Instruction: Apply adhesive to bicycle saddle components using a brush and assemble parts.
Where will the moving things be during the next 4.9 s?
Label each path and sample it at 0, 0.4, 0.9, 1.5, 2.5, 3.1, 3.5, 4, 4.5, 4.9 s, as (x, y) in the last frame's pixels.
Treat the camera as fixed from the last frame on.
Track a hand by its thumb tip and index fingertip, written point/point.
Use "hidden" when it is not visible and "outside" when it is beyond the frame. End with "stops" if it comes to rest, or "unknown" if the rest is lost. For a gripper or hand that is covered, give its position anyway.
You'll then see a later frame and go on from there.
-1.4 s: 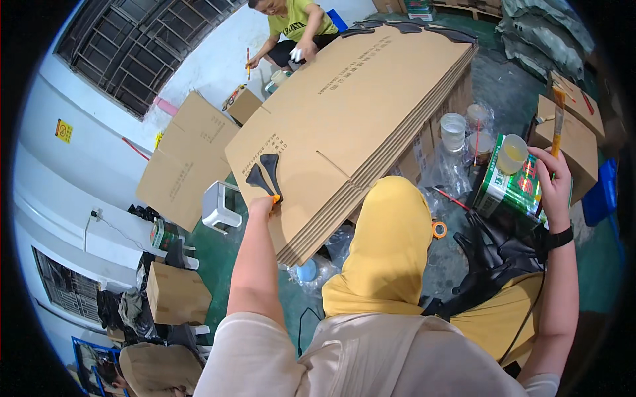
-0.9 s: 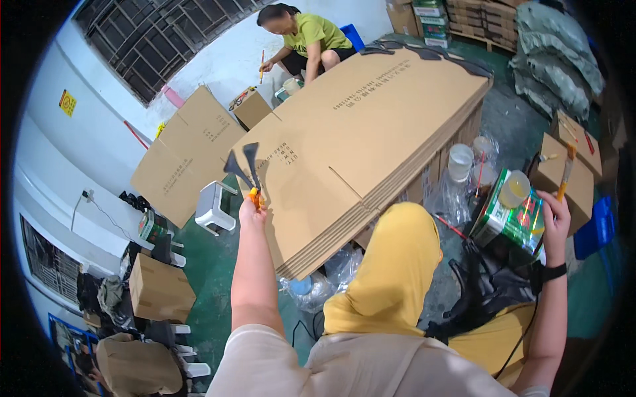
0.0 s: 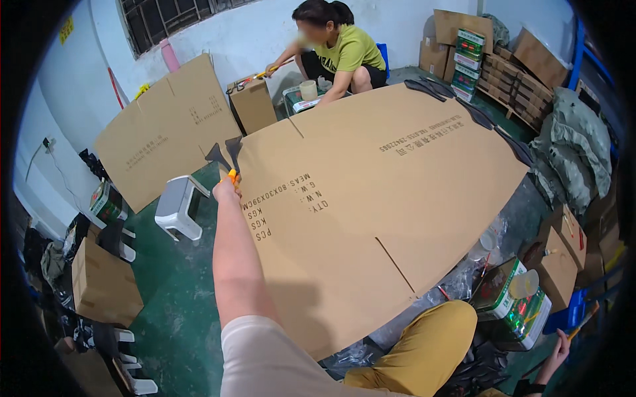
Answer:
red and yellow glue brush: (574, 332) (574, 327) (577, 317) (590, 191) (279, 162) (273, 170) (266, 174) (257, 179) (259, 175) (258, 147)
left hand: (229, 176)/(230, 176) (232, 177)/(227, 179) (231, 184)/(222, 185) (236, 186)/(217, 187) unknown
right hand: (561, 338)/(559, 334) (560, 334)/(558, 329) (583, 319)/(579, 316) (615, 190)/(599, 174) (264, 162)/(262, 160) (259, 175)/(258, 173) (254, 180)/(253, 176) (249, 185)/(247, 182) (247, 180)/(249, 178) (245, 149)/(252, 158)

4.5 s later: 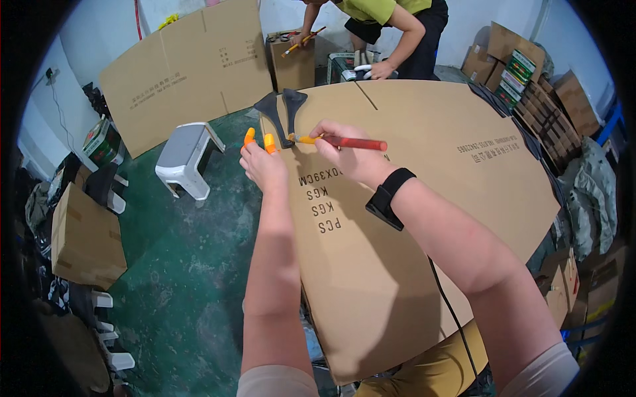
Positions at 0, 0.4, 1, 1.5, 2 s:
red and yellow glue brush: (336, 142) (339, 105) (346, 105) (346, 107) (363, 104)
left hand: (269, 148)/(253, 145) (275, 147)/(259, 139) (279, 145)/(271, 131) (283, 140)/(274, 132) (289, 142)/(281, 132)
right hand: (318, 145)/(318, 142) (321, 104)/(325, 117) (331, 94)/(336, 113) (330, 98)/(334, 112) (345, 94)/(343, 106)

